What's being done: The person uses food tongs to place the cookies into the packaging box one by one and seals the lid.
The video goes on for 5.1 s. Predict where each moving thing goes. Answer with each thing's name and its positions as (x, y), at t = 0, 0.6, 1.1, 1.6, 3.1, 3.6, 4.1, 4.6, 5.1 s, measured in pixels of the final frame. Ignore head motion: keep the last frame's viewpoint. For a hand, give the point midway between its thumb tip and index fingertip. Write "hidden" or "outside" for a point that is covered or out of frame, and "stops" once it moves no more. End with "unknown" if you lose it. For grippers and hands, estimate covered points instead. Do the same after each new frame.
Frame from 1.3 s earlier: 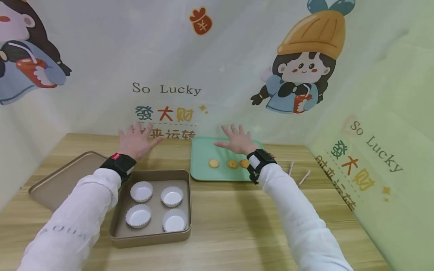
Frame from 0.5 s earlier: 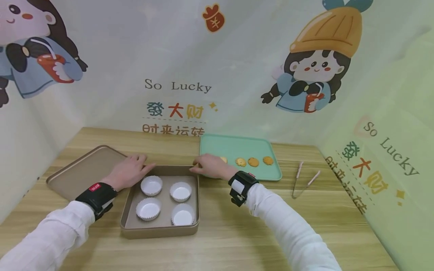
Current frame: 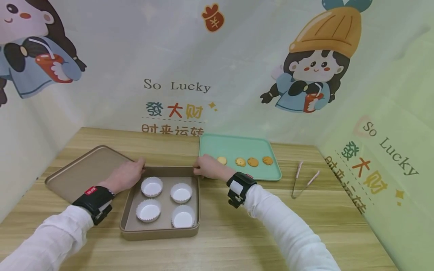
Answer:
square bronze tin box with paper cups: (163, 202) (193, 207) (211, 205) (216, 205) stops
pink-tipped food tongs: (303, 181) (303, 181) (303, 181) (303, 181) (305, 177) (309, 178) (308, 167) (288, 161) (283, 160)
left hand: (144, 168) (167, 172) (186, 170) (191, 170) (190, 184) stops
right hand: (194, 170) (218, 171) (235, 172) (240, 173) (286, 180) (295, 183) (299, 172) (284, 166) (280, 165)

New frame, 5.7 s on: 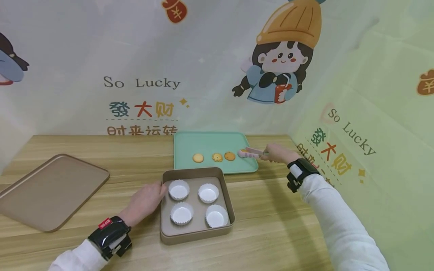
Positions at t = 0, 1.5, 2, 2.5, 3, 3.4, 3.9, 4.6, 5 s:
pink-tipped food tongs: (257, 154) (253, 148) (213, 173) (198, 183) (197, 184) (197, 185) (195, 181) (215, 153) (214, 155)
orange swirl cookie: (243, 152) (236, 142) (191, 171) (180, 184) (177, 185) (178, 187) (174, 189) stops
right hand: (255, 158) (254, 156) (220, 177) (209, 183) (207, 185) (205, 186) (202, 183) (219, 158) (215, 159)

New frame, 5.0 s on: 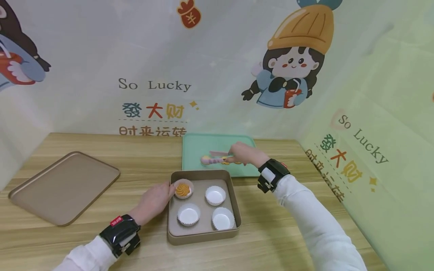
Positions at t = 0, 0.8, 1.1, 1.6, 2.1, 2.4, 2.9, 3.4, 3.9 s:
pink-tipped food tongs: (222, 157) (221, 157) (222, 153) (230, 164) (235, 189) (235, 190) (231, 186) (239, 162) (254, 159)
pale round cookie: (205, 160) (206, 157) (205, 153) (209, 162) (215, 189) stops
right hand: (223, 161) (221, 159) (225, 158) (236, 169) (241, 190) (239, 192) (236, 187) (244, 169) (252, 164)

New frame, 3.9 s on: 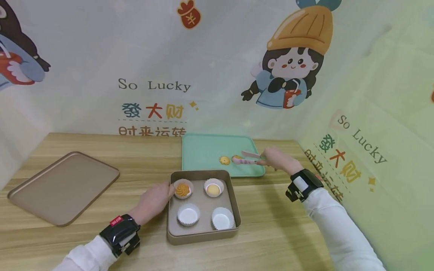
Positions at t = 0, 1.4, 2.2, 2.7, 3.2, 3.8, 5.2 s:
pink-tipped food tongs: (254, 159) (253, 154) (217, 194) (210, 209) (204, 216) (213, 184) (240, 160)
brown chocolate chip cookie: (237, 159) (237, 150) (194, 196) (190, 213) (181, 221) stops
right hand: (252, 164) (251, 158) (226, 193) (221, 206) (214, 211) (223, 186) (238, 163)

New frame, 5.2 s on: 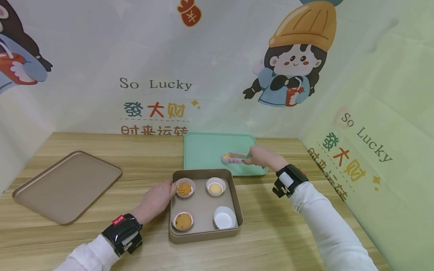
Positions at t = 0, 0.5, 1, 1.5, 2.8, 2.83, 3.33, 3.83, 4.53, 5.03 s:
pink-tipped food tongs: (241, 159) (240, 158) (243, 154) (244, 171) (241, 214) (241, 214) (255, 177) (282, 159) (280, 169) (280, 172)
yellow speckled cookie: (226, 158) (226, 157) (226, 152) (221, 168) (223, 218) stops
right hand: (240, 162) (240, 161) (245, 159) (247, 175) (247, 210) (247, 210) (256, 183) (274, 165) (273, 176) unknown

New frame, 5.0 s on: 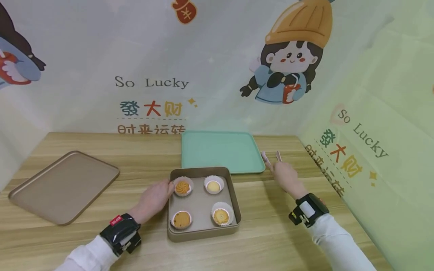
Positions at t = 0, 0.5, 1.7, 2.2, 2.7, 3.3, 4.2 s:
square bronze tin lid: (65, 186) (65, 186) hidden hidden (130, 145) (177, 145) (188, 150)

